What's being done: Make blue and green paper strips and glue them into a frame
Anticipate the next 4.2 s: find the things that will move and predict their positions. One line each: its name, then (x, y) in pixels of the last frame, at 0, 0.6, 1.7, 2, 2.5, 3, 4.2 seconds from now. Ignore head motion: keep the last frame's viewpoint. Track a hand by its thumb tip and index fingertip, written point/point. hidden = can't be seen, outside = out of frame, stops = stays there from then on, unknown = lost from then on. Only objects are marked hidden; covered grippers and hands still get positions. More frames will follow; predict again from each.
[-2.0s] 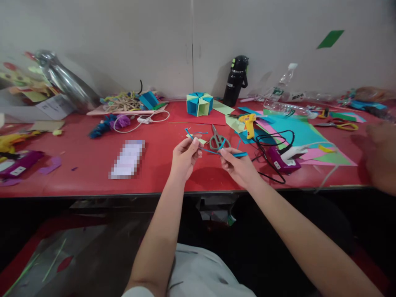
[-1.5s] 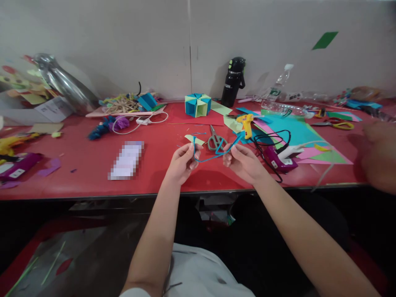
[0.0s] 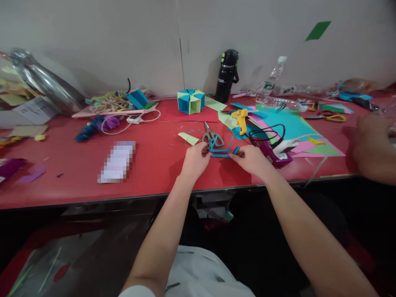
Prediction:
right hand: (230, 155)/(234, 161) (230, 151)/(232, 155) (229, 152)/(233, 154) (229, 152)/(232, 154) (226, 155)/(231, 158) (217, 155)/(218, 161) (210, 163)/(220, 167)

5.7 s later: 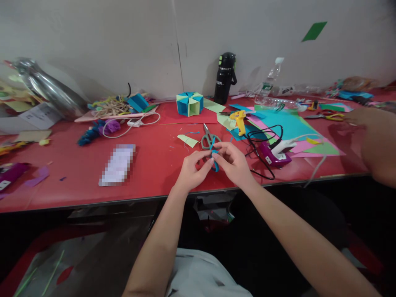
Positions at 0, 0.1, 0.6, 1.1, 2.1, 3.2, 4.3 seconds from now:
folded blue paper strip: (215, 160) (215, 160) (214, 161) (215, 161) (211, 161) (207, 166) (209, 151)
left hand: (213, 160)/(215, 153) (213, 160)/(215, 152) (214, 159)/(215, 153) (214, 158)/(215, 153) (214, 162)/(215, 159) (212, 168)/(217, 166) (203, 155)/(201, 145)
right hand: (213, 155)/(214, 148) (213, 155)/(211, 148) (214, 155)/(212, 150) (215, 155)/(212, 150) (217, 158)/(215, 159) (216, 164)/(214, 165) (221, 155)/(218, 156)

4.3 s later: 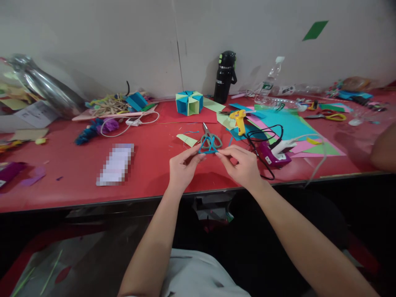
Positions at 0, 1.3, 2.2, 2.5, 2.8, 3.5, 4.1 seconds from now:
folded blue paper strip: (208, 150) (206, 149) (203, 160) (199, 165) (199, 164) (194, 165) (201, 155)
left hand: (202, 155)/(201, 145) (201, 159)/(199, 161) (194, 156)/(194, 154) (193, 160)/(198, 154) (191, 158)/(197, 153) (191, 154)/(189, 151) (207, 168)/(199, 145)
right hand: (220, 155)/(217, 156) (219, 158)/(215, 156) (219, 160)/(211, 161) (214, 165)/(205, 167) (213, 166)/(205, 167) (210, 170)/(201, 172) (214, 156)/(213, 157)

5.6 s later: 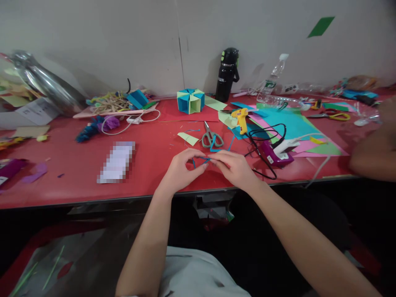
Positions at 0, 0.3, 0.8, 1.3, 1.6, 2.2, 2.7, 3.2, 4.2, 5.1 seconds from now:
folded blue paper strip: (199, 162) (199, 164) (198, 164) (197, 160) (200, 154) (197, 163) (196, 167) (196, 172) (196, 180) (194, 175)
left hand: (208, 164)/(208, 158) (205, 167)/(209, 159) (205, 167)/(205, 160) (205, 170)/(199, 143) (194, 157)/(191, 143) (192, 157)/(194, 151) (189, 159)/(194, 152) (200, 159)/(196, 167) (207, 169)/(205, 171) (206, 163)/(204, 163)
right hand: (214, 161)/(205, 158) (212, 162)/(207, 159) (210, 165)/(209, 164) (211, 165)/(208, 165) (213, 161)/(210, 162) (208, 168)/(206, 166) (205, 171)/(204, 170) (207, 170)/(207, 171) (206, 174)/(207, 172) (210, 169)/(207, 171)

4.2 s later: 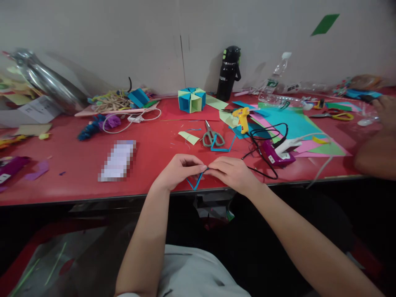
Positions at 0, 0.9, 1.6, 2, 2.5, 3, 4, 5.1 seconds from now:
folded blue paper strip: (196, 179) (194, 174) (194, 163) (194, 166) (194, 166) (195, 166) (199, 160) (204, 161)
left hand: (207, 168)/(205, 170) (207, 163)/(204, 162) (209, 164)/(202, 161) (207, 163)/(202, 160) (207, 162)/(201, 160) (207, 161)/(202, 160) (196, 153)/(197, 149) (203, 151)/(203, 153)

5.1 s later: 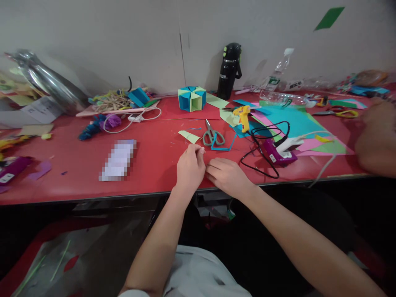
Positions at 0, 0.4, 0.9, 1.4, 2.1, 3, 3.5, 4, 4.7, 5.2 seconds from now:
folded blue paper strip: (204, 160) (199, 153) (205, 145) (208, 148) (199, 165) (199, 157) (200, 154) (207, 144) (211, 146) (218, 156)
left hand: (203, 150)/(203, 153) (190, 143)/(198, 142) (198, 150)/(196, 146) (198, 152)/(199, 150) (188, 146)/(194, 153) (189, 139)/(199, 147) (182, 136)/(200, 138) (200, 151)/(200, 151) (205, 156)/(205, 158) (216, 160)/(220, 154)
right hand: (207, 170)/(209, 176) (212, 161)/(209, 163) (216, 155)/(214, 157) (219, 153)/(218, 155) (213, 164)/(215, 167) (213, 160)/(214, 163) (216, 157)/(215, 160) (218, 155)/(216, 159) (223, 154)/(220, 156) (225, 157)/(233, 162)

